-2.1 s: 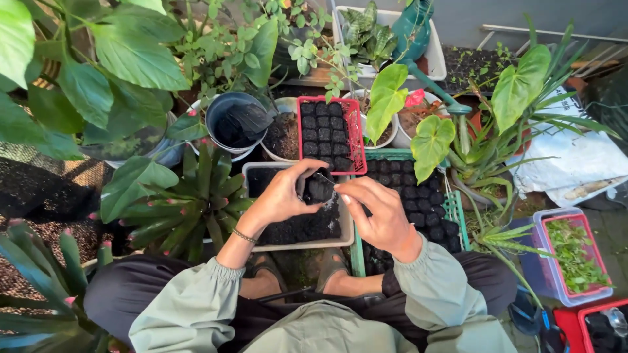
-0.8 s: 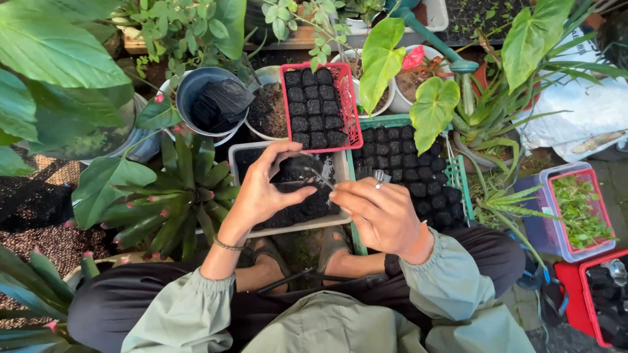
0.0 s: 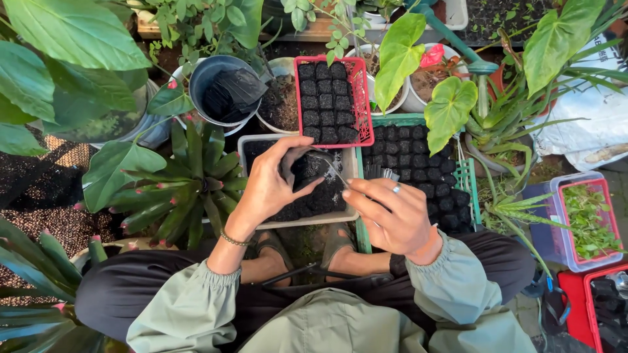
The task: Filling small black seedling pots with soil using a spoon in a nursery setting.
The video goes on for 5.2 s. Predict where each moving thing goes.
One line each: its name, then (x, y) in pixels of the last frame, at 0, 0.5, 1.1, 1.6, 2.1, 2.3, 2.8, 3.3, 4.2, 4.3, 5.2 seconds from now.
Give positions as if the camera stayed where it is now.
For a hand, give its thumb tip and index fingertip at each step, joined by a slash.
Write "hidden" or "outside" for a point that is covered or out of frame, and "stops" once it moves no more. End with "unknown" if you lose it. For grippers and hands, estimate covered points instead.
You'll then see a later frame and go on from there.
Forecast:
small black seedling pot: (305, 170) (304, 171) (304, 168) (303, 169) (300, 169) (302, 170) (302, 171) (299, 163) (313, 176) (313, 177) (318, 192)
metal spoon: (341, 179) (339, 178) (339, 178) (340, 178) (336, 188) (338, 180) (338, 185) (369, 182) hidden hidden hidden
left hand: (319, 182)/(312, 141) (319, 182)/(310, 141) (319, 186)/(311, 140) (315, 185)/(308, 141) (316, 182)/(307, 140) (319, 184)/(309, 142) (316, 187)/(310, 142) (312, 177)/(303, 133) (316, 188)/(320, 147) (320, 188)/(319, 148) (320, 213)/(323, 168)
right hand: (360, 201)/(343, 196) (360, 203)/(342, 194) (358, 197)/(342, 190) (358, 201)/(339, 194) (363, 208)/(346, 201) (360, 203)/(342, 192) (365, 206)/(344, 199) (400, 197)/(378, 187) (324, 201)/(322, 188) (337, 187)/(349, 173) (329, 197)/(330, 188)

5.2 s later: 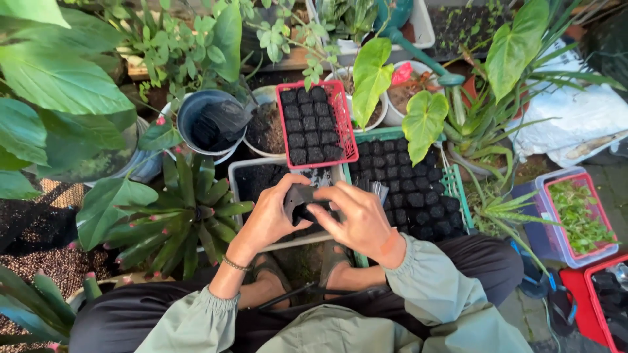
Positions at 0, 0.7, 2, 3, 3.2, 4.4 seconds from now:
small black seedling pot: (304, 203) (280, 187) (250, 180) (277, 175) (287, 180) (292, 187)
metal spoon: hidden hidden (308, 203) (371, 163) (364, 173) (327, 193)
left hand: (309, 224)/(309, 180) (299, 205)/(289, 163) (270, 187)/(247, 156) (293, 196)/(274, 155) (298, 198)/(284, 156) (310, 205)/(295, 162)
right hand: (314, 207)/(314, 198) (337, 190)/(315, 173) (316, 194)/(311, 199) (417, 147)/(390, 155) (402, 156)/(378, 165) (347, 212)/(334, 205)

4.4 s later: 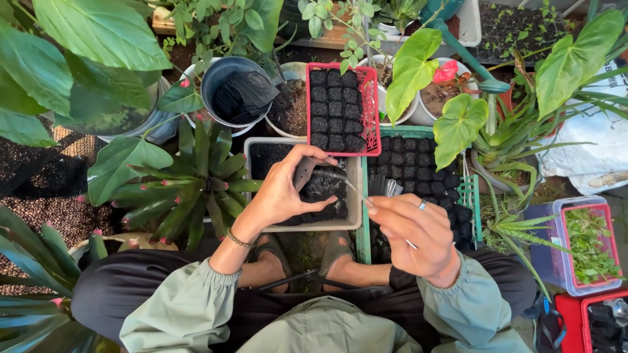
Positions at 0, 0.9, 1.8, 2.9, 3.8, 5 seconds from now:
metal spoon: (362, 196) (351, 199) (350, 205) (364, 194) (357, 199) (354, 198)
left hand: (334, 202)/(326, 155) (333, 199)/(323, 155) (332, 195)/(320, 152) (326, 193)/(323, 144) (328, 188)/(320, 144) (325, 199)/(324, 151)
right hand: (381, 219)/(368, 210) (369, 220)/(355, 214) (370, 225)/(354, 218) (379, 220)/(368, 211) (374, 221)/(357, 218) (366, 223)/(355, 214)

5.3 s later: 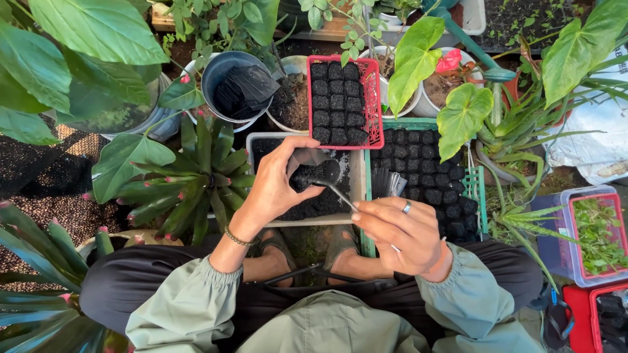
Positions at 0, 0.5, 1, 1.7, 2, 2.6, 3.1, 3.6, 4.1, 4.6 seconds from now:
metal spoon: (348, 202) (349, 199) (351, 189) (346, 204) (348, 191) (346, 193) (342, 199) (348, 188) (341, 197) (347, 186)
right hand: (369, 223)/(353, 214) (376, 215)/(357, 212) (367, 211)/(353, 205) (370, 227)/(352, 217) (367, 209)/(352, 202) (365, 212)/(351, 207) (358, 220)/(343, 213) (364, 210)/(350, 201) (361, 220)/(344, 211) (362, 209)/(348, 200)

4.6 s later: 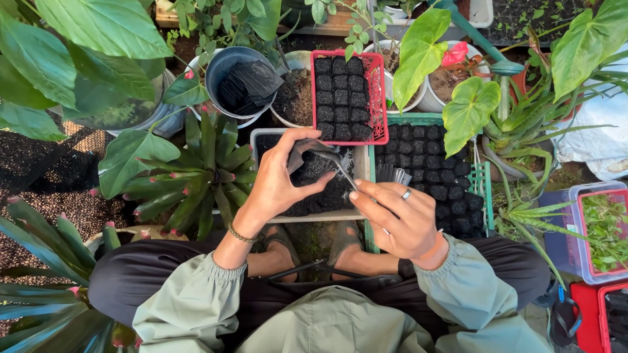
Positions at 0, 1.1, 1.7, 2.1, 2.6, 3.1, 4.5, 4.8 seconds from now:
small black seedling pot: (311, 164) (313, 162) (312, 166) (311, 162) (309, 162) (309, 163) (311, 159) (290, 159)
metal spoon: (350, 180) (349, 182) (353, 186) (349, 187) (348, 187) (344, 189) (392, 148) (352, 149)
left hand: (331, 178)/(319, 135) (331, 181)/(318, 134) (329, 179)/(310, 137) (328, 181)/(321, 133) (325, 176)/(312, 131) (328, 184)/(322, 127) (323, 175)/(304, 137) (311, 174)/(300, 136)
right hand: (366, 203)/(351, 195) (367, 202)/(352, 196) (369, 209)/(353, 202) (368, 209)/(349, 204) (362, 207)/(347, 202) (375, 210)/(353, 198) (427, 152)/(406, 147) (371, 145)/(362, 144)

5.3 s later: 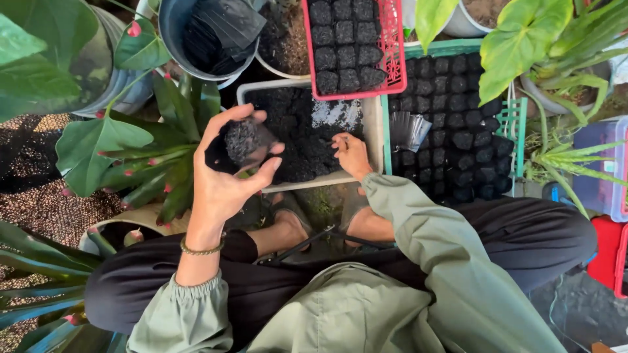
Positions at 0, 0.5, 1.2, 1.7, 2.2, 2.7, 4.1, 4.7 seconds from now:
small black seedling pot: (241, 145) (231, 156) (237, 182) (303, 174) (310, 173) (309, 181) (299, 184) (298, 184)
metal spoon: (331, 144) (325, 144) (380, 138) (400, 190) (357, 209) (360, 228) (357, 237) (343, 247)
left hand: (276, 159)/(251, 113) (272, 166)/(235, 119) (285, 201)/(239, 141) (316, 199)/(301, 144) (334, 197)/(317, 144) (334, 198)/(316, 143) (331, 199)/(312, 150) (328, 204)/(309, 153)
right hand: (340, 138)/(333, 140) (340, 137)/(333, 140) (423, 131)/(399, 128) (454, 188)/(423, 183) (381, 229)/(364, 224) (383, 253)/(369, 250) (379, 267)/(360, 256) (371, 274)/(352, 270)

